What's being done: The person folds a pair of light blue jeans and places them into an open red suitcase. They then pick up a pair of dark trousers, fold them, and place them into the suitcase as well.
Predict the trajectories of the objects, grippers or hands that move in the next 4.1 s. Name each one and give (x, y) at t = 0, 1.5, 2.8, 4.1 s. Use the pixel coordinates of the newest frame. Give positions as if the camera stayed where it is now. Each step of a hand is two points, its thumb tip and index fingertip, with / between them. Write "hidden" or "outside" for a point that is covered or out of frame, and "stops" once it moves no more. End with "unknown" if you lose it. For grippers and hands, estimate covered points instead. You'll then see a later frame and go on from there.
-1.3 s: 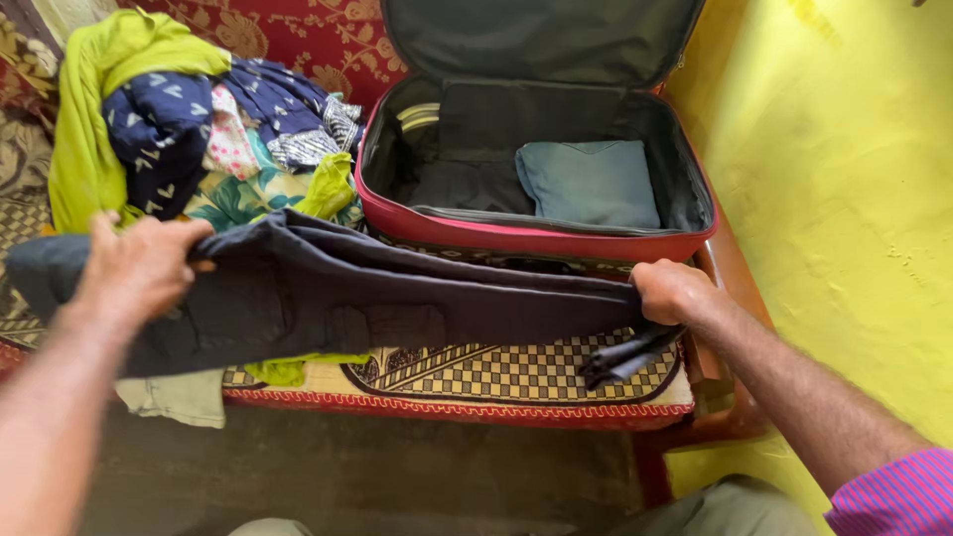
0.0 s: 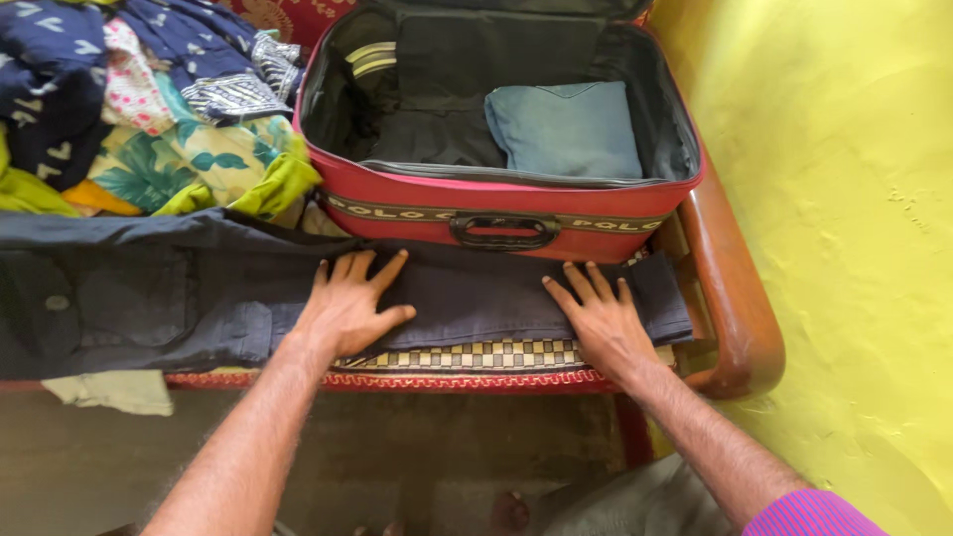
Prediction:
dark navy cargo trousers: (290, 298) (316, 303) stops
left hand: (407, 312)/(399, 253) (434, 288)/(376, 245) (470, 291)/(450, 247) (491, 292)/(467, 243)
right hand: (592, 329)/(555, 278) (570, 303)/(598, 265) (563, 303)/(591, 262) (562, 301)/(588, 258)

